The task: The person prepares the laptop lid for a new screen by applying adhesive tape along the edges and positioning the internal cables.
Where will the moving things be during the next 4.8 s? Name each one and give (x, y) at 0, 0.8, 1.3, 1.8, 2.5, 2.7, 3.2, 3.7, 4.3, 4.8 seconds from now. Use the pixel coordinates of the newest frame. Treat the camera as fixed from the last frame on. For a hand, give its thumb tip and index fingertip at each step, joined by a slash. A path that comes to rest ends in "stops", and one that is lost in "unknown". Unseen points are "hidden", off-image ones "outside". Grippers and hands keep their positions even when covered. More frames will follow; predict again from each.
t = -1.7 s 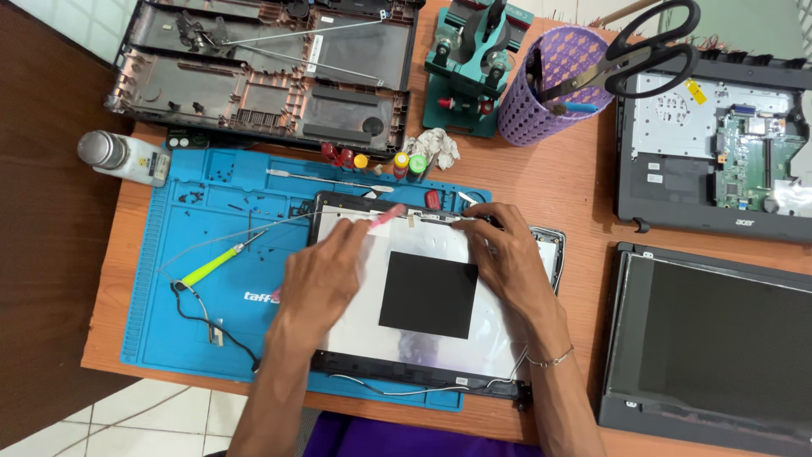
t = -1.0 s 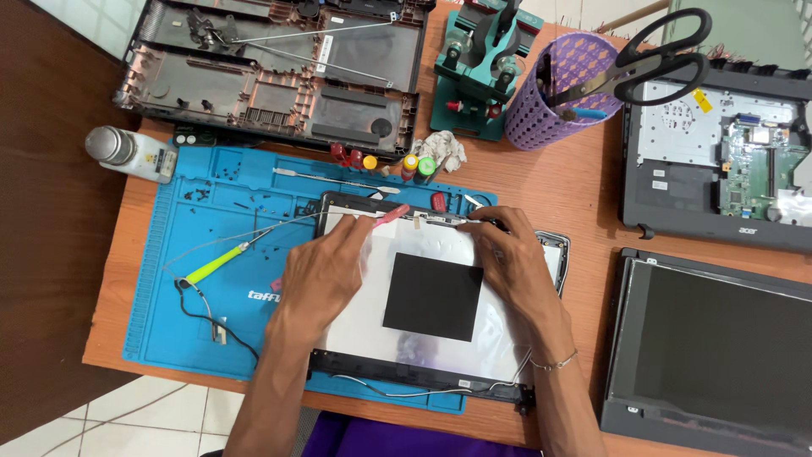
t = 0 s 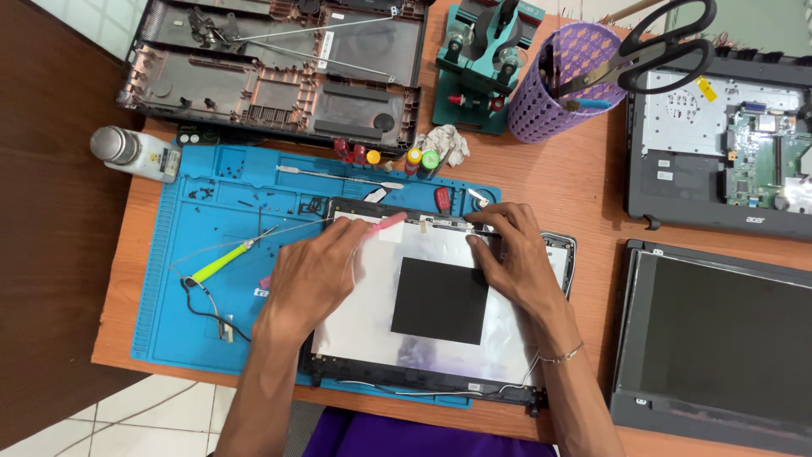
pink toothbrush: (377, 227) (382, 223) (393, 222) (405, 222) (401, 220) (408, 227) (410, 225) (359, 212) (365, 220) (377, 227)
left hand: (346, 248)/(363, 225) (362, 238)/(367, 228) (361, 239)/(380, 224) (370, 238)/(390, 221) (371, 237)/(392, 219) (375, 244)/(397, 226) (376, 243)/(397, 221) (341, 225)/(345, 222) (349, 229)/(346, 232) (353, 242)/(364, 230)

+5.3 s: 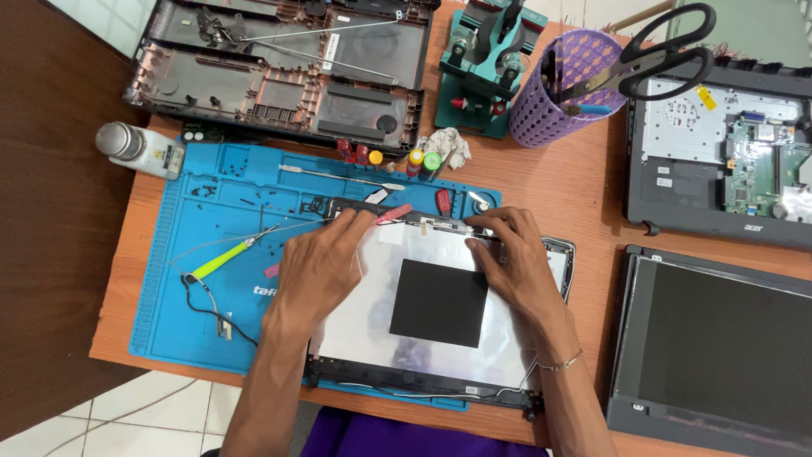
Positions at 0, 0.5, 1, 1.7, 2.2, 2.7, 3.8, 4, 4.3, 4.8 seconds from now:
pink toothbrush: (381, 220) (389, 228) (393, 226) (361, 220) (358, 219) (354, 224) (335, 225) (340, 231) (353, 227) (357, 229)
left hand: (347, 243)/(364, 224) (357, 248)/(373, 229) (364, 245)/(377, 228) (340, 232)/(346, 226) (349, 227)/(341, 227) (342, 235)/(339, 232) (320, 252)/(320, 235) (331, 247)/(329, 238) (338, 258)/(341, 232) (344, 262)/(346, 239)

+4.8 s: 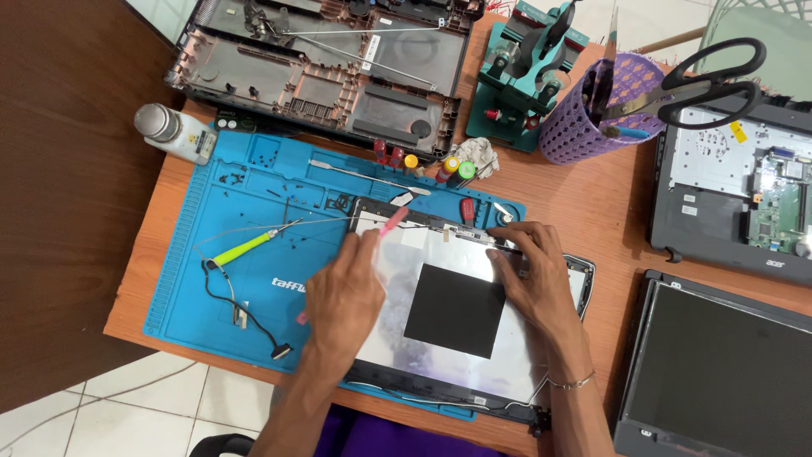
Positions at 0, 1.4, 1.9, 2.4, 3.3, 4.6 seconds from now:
pink toothbrush: (383, 231) (397, 229) (358, 222) (343, 221) (339, 223) (343, 250)
left hand: (367, 263)/(372, 240) (379, 258)/(386, 228) (346, 247)/(348, 222) (325, 252)/(330, 227) (325, 245)/(328, 229) (328, 268)/(332, 253)
right hand: (490, 255)/(492, 233) (491, 257)/(493, 234) (490, 256)/(493, 234) (492, 256)/(495, 234) (491, 257)/(494, 235) (414, 228)/(417, 218)

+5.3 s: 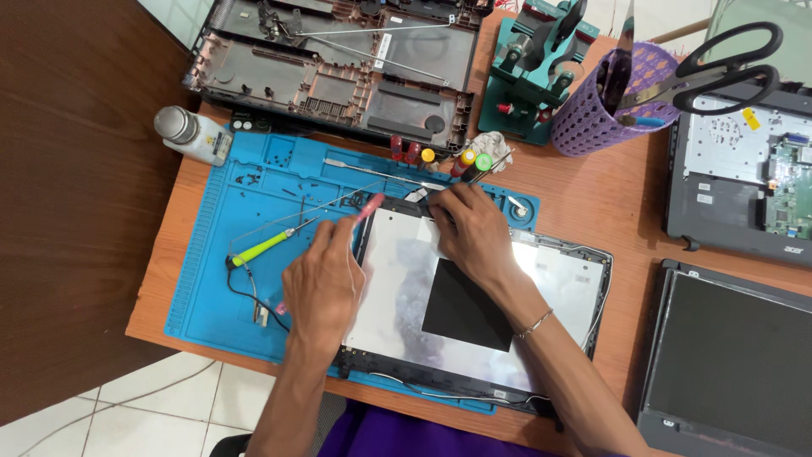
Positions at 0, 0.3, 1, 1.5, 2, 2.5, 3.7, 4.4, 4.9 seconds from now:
pink toothbrush: (360, 217) (374, 222) (401, 231) (375, 244) (348, 255) (340, 279) (326, 317) (314, 366) (306, 364)
left hand: (346, 244)/(350, 220) (368, 242)/(365, 229) (388, 262)/(392, 237) (369, 266)/(367, 253) (336, 286)/(337, 265) (326, 312)/(328, 284) (316, 336)/(316, 322) (296, 389)/(305, 365) (268, 398)/(296, 364)
right hand: (434, 212)/(434, 204) (442, 217)/(440, 206) (451, 222)/(446, 203) (451, 224)/(446, 207) (452, 225)/(447, 208) (453, 222)/(447, 208) stops

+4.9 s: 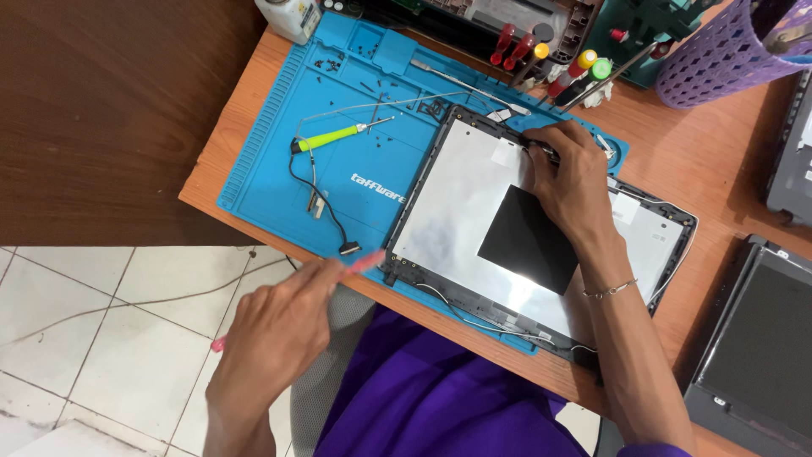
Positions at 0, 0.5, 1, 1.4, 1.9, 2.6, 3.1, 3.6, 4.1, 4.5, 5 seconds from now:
pink toothbrush: (349, 270) (361, 264) (356, 272) (354, 280) (351, 258) (369, 275) (371, 270) (382, 275) (378, 273) (370, 268) (379, 266)
left hand: (308, 293)/(338, 269) (341, 271)/(357, 262) (337, 275)/(341, 277) (337, 282)/(347, 283) (337, 257)/(345, 262) (353, 276)/(359, 278) (356, 270)/(365, 271) (369, 274)/(373, 274) (363, 269)/(374, 272) (358, 267)/(360, 269) (362, 261)/(372, 269)
right hand: (533, 149)/(528, 135) (534, 147)/(530, 132) (535, 149)/(531, 135) (536, 148)/(533, 134) (520, 187)/(529, 151) (446, 325)/(440, 304) stops

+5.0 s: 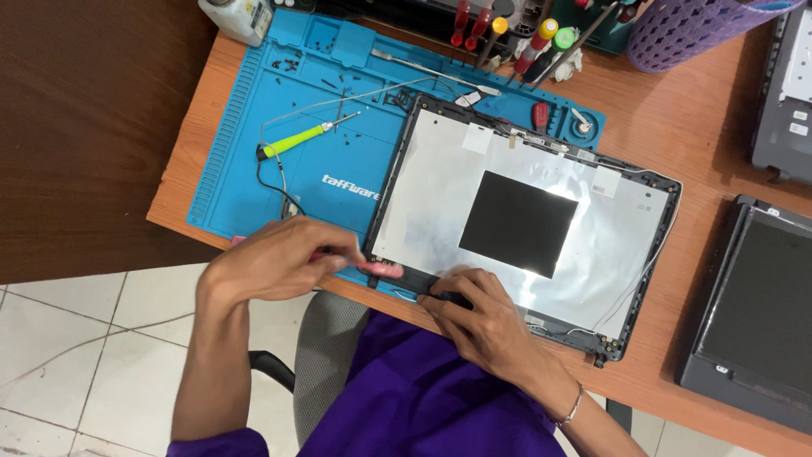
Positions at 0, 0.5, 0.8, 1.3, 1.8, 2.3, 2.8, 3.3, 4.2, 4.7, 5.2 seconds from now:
pink toothbrush: (358, 265) (364, 271) (372, 264) (296, 225) (297, 234) (313, 229) (394, 236) (402, 231) (482, 310) (474, 318) (469, 313)
left hand: (340, 262)/(352, 269) (346, 271)/(355, 275) (356, 264)/(373, 268) (291, 233)/(304, 219) (291, 243)/(300, 231) (307, 236)/(313, 223) (385, 242)/(394, 230) (395, 236)/(403, 225) (467, 315)/(473, 305) (457, 323)/(467, 312) (453, 312)/(465, 302)
right hand: (432, 317)/(421, 300) (432, 318)/(421, 302) (434, 320)/(421, 303) (406, 306)/(440, 235) (380, 323)/(388, 262) (380, 286)/(399, 227) (496, 354)/(541, 295) (527, 360)/(581, 306) (554, 361)/(556, 345) (544, 355)/(548, 345) (547, 354)/(552, 346)

